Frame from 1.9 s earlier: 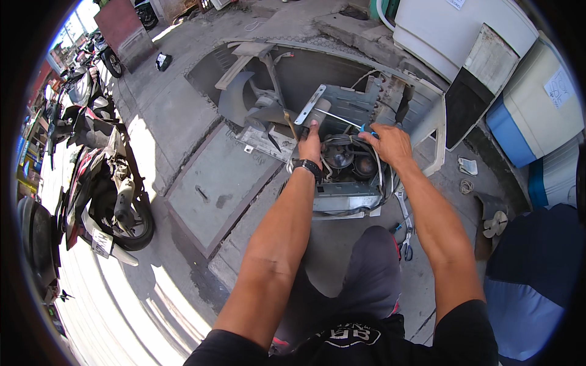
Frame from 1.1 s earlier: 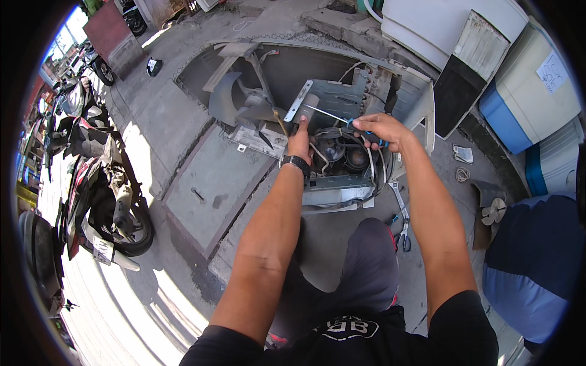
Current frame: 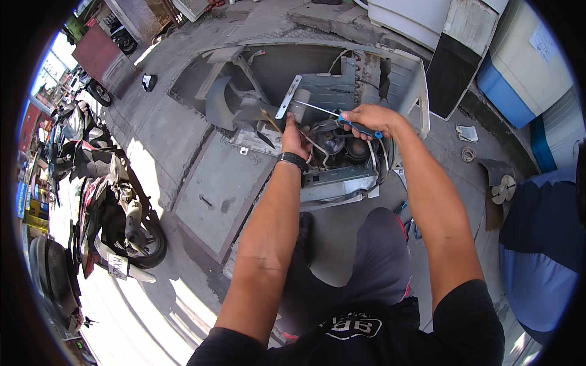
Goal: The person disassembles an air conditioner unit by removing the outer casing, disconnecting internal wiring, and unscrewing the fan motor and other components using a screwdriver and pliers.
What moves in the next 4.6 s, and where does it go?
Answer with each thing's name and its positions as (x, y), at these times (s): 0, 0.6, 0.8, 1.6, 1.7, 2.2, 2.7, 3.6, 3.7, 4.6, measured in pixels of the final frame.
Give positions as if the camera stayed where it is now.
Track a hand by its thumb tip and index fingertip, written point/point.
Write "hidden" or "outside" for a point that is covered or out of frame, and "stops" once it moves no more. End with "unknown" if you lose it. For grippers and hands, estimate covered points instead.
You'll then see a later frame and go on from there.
long screwdriver with blue and black handle: (340, 117) (339, 108) (340, 106) (333, 106) (333, 106) (347, 110) (338, 146) (361, 207) (363, 206) (388, 201)
silver cylindrical capacitor: (299, 105) (299, 105) (296, 106) (298, 106) (298, 106) (300, 115) (315, 127) (359, 175) (362, 178) (383, 178)
left hand: (290, 111)/(300, 118) (290, 113)/(302, 122) (288, 112)/(299, 122) (288, 115)/(299, 127) (289, 115)/(300, 127) (300, 124)/(303, 132) (311, 138)/(314, 142) (356, 193)/(346, 180) (357, 196)/(349, 181) (323, 184)/(317, 184)
right hand: (342, 119)/(347, 130) (350, 115)/(353, 102) (348, 114)/(352, 100) (336, 107)/(339, 107) (338, 110)/(338, 108) (348, 113)/(338, 105) (344, 155)/(335, 142) (356, 175)/(358, 174) (353, 180)/(360, 174) (377, 175)/(382, 175)

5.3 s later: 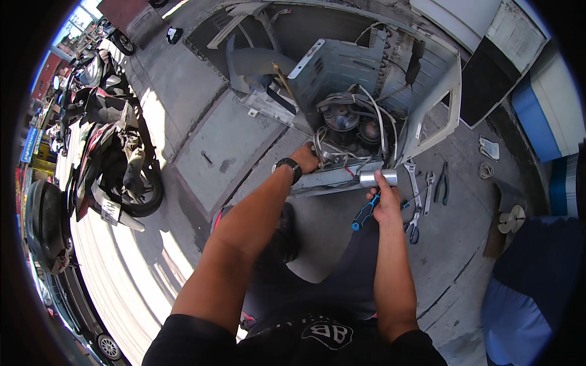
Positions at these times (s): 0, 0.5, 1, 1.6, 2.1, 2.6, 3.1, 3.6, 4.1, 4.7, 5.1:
long screwdriver with blue and black handle: (374, 202) (357, 189) (364, 202) (417, 258) (420, 248) hidden hidden hidden hidden (426, 236) (425, 237)
silver cylindrical capacitor: (378, 178) (366, 165) (329, 127) (315, 132) (313, 130) (314, 136) (328, 140) (325, 175) (322, 180) (323, 184) (319, 187)
left hand: (320, 159)/(312, 146) (349, 176)/(352, 150) (336, 142)/(330, 142) (326, 129)/(330, 137) (321, 125)/(325, 132) (318, 127)/(325, 137) (335, 146)/(333, 140) (314, 176)/(337, 173) (323, 180)/(325, 160) (327, 193)/(329, 164) (324, 189)/(320, 169)
right hand: (378, 172)/(379, 175) (367, 156)/(365, 161) (365, 185)/(365, 181) (411, 263)/(415, 255) (419, 256)/(424, 246) (427, 247)/(427, 243) (428, 242)/(427, 239) stops

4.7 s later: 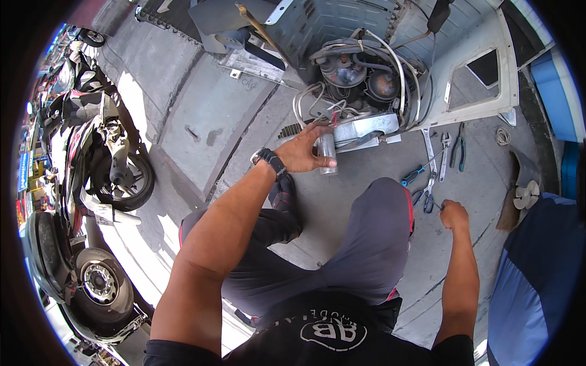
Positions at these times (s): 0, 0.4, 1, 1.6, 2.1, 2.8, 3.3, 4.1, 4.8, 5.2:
silver cylindrical capacitor: (327, 154) (322, 157) (322, 156) (323, 157) (323, 156) (323, 159) (318, 146) (335, 137) (339, 135) (335, 130)
left hand: (333, 165)/(332, 128) (329, 159)/(321, 134) (326, 158)/(322, 136) (329, 158)/(324, 133) (329, 159)/(326, 134) (331, 165)/(318, 119) (329, 155)/(313, 129) (335, 154)/(330, 124) (338, 151)/(330, 125) (334, 145)/(325, 122)

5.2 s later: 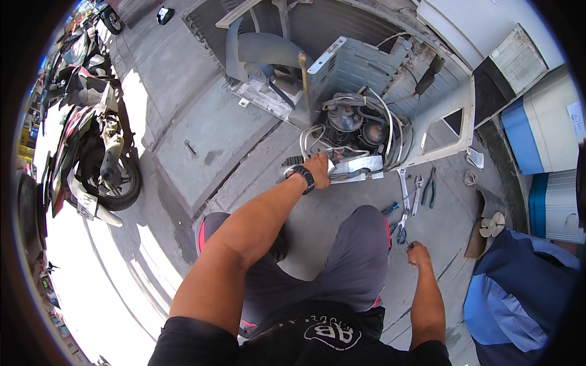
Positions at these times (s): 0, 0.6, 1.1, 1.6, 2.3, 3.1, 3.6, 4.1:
long screwdriver with blue and black handle: (410, 246) (397, 221) (361, 211) (358, 210) (349, 206) (379, 179) (401, 140) (395, 145)
silver cylindrical capacitor: (329, 167) (330, 162) (330, 163) (327, 163) (324, 163) (320, 160) (320, 162) (322, 156)
left hand: (326, 178)/(321, 159) (330, 175)/(323, 153) (331, 174)/(324, 156) (328, 175)/(325, 156) (324, 174)/(323, 153) (323, 170)/(317, 153) (325, 178)/(317, 153) (319, 177)/(330, 147)
right hand: (408, 249)/(410, 248) (401, 237)/(403, 219) (363, 225)/(369, 206) (361, 222)/(366, 204) (349, 217)/(353, 201) (366, 191)/(373, 181) (390, 151)/(392, 140) (390, 158)/(390, 147)

